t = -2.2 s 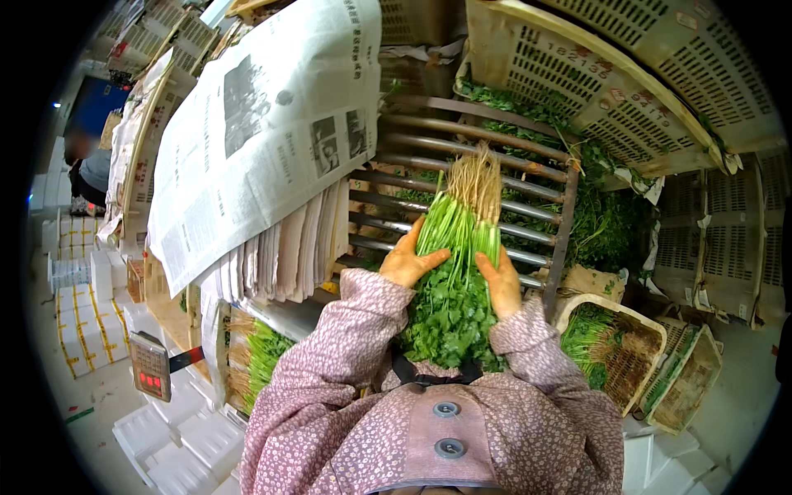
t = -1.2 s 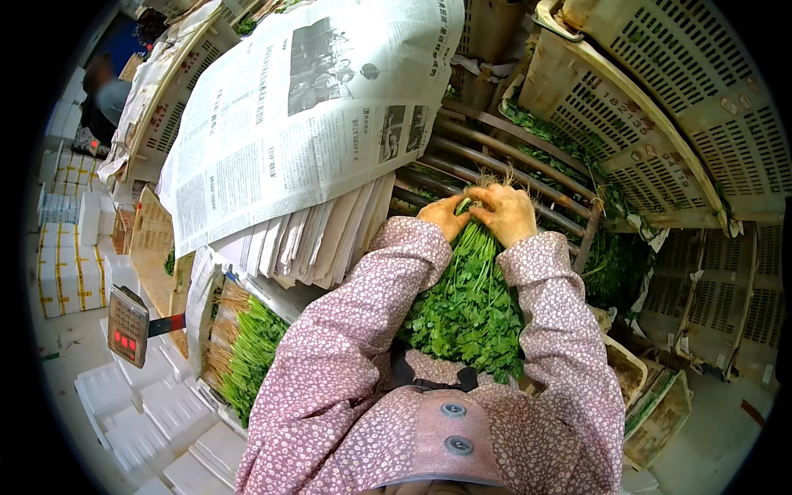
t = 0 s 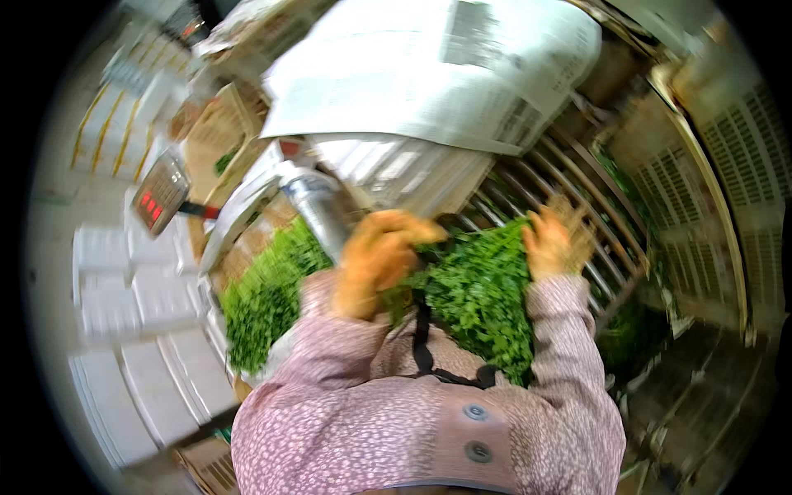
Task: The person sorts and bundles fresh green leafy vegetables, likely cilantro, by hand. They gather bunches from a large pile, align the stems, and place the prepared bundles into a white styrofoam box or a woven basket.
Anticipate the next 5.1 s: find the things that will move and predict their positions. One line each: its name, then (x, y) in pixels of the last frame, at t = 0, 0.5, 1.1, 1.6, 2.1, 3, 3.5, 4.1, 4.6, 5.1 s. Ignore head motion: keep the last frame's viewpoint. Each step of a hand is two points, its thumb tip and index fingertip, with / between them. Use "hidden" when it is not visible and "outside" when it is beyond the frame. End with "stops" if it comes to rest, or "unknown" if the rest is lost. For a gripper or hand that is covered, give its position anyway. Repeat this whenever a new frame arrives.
tapered bunch of cilantro with roots: (488, 282) (499, 256) (522, 274) (508, 276) (508, 276) (508, 276) (508, 276) (502, 266) (529, 286) (520, 282)
newspaper sheet with black-and-white photos: (433, 77) (433, 77) (433, 77) (433, 77) (337, 108) (263, 270) (266, 265) (262, 273) stops
left hand: (408, 235)/(432, 225) (628, 266)/(622, 246) (518, 245)/(496, 217) (484, 260)/(470, 227) (278, 261)/(307, 224) (255, 346)/(258, 339) (248, 329)/(251, 329) (453, 258)/(457, 224) (505, 286)/(511, 245) (500, 276)/(499, 235)
right hand: (526, 229)/(533, 213) (616, 298)/(629, 275) (592, 268)/(598, 260) (470, 170)/(490, 116) (304, 224)/(298, 215) (280, 294)/(274, 274) (304, 297)/(305, 270) (521, 259)/(535, 246) (631, 197)/(627, 191) (543, 256)/(547, 249)

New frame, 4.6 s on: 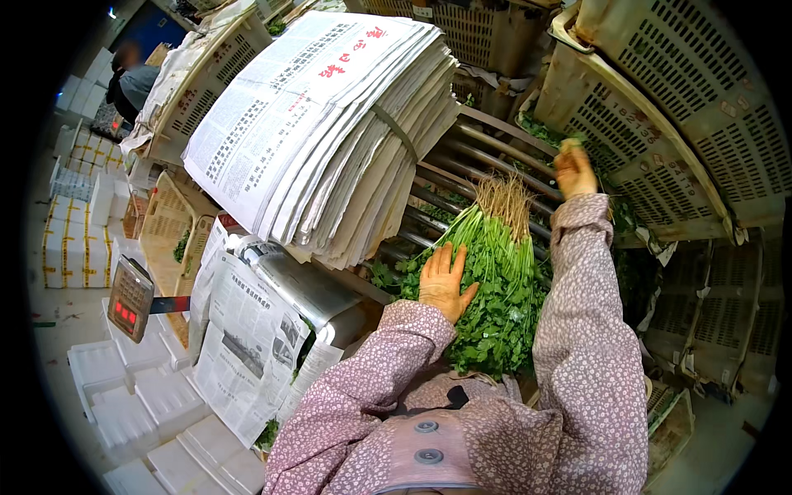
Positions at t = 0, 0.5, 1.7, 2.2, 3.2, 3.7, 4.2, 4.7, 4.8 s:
tapered bunch of cilantro with roots: (491, 275) (480, 274) (469, 266) (483, 263) (494, 312) (559, 259) (277, 418) (253, 300) (255, 293)
left hand: (469, 283)/(458, 243) (458, 276)/(441, 238) (484, 291)/(494, 273) (487, 283)/(498, 261) (513, 266)/(462, 215) (408, 282)/(386, 244) (412, 422)/(421, 391) (246, 320)/(263, 319) (249, 309)/(262, 314)
right hand: (560, 149)/(554, 145) (493, 242)/(495, 233) (472, 235)/(473, 224) (497, 215)/(508, 197) (488, 238)/(478, 214) (642, 228)/(629, 220) (199, 354)/(213, 332) (301, 284)/(302, 286) (304, 291)/(305, 293)

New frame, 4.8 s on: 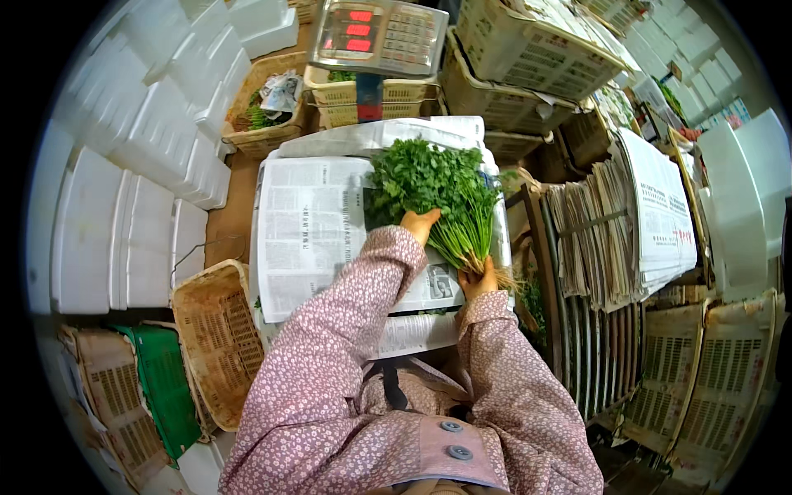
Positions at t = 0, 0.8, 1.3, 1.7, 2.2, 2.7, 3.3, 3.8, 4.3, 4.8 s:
tapered bunch of cilantro with roots: (445, 202) (426, 197) (416, 189) (478, 200) stops
large broad bunch of cilantro with roots: hidden hidden (477, 482) (477, 482) (462, 483) (461, 479) (468, 480) (472, 478) (485, 483) outside
left hand: (437, 207)/(417, 216) (421, 179)/(421, 156) (421, 166)/(430, 148) (538, 290)/(554, 280) (571, 369)/(581, 363) (571, 369)/(581, 364) (571, 373)/(580, 364) (569, 372)/(580, 368) (569, 372)/(581, 371) (506, 467)/(496, 459)
right hand: (488, 255)/(475, 252) (426, 235)/(451, 210) (474, 300)/(478, 285) (446, 480)/(441, 478) (460, 441)/(459, 454) (449, 439)/(452, 442) (452, 441)/(449, 446) (459, 438)/(456, 444) (456, 454)/(464, 456) outside

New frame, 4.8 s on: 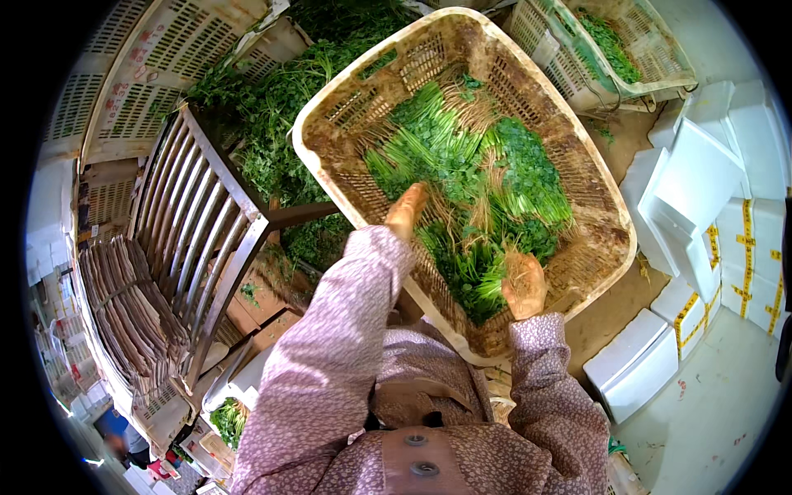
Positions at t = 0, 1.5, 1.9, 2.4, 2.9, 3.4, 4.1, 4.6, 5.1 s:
large broad bunch of cilantro with roots: (488, 270) (519, 251) (527, 255) (529, 259) (532, 263) (629, 330) (300, 354) (189, 267) (194, 253)
left hand: (413, 186)/(422, 186) (488, 240)/(491, 228) (473, 250)/(468, 245) (519, 237)/(524, 200) (497, 245)/(516, 234) (496, 245)/(517, 231) (399, 287)/(435, 225) (145, 272)/(167, 265) (185, 276)/(186, 286)
right hand: (530, 257)/(515, 256) (519, 261)/(526, 250) (546, 262)/(548, 251) (549, 269)/(552, 256) (563, 276)/(554, 271) (700, 422)/(700, 396) (375, 200)/(371, 281) (191, 148)/(216, 148) (224, 198)/(224, 152)

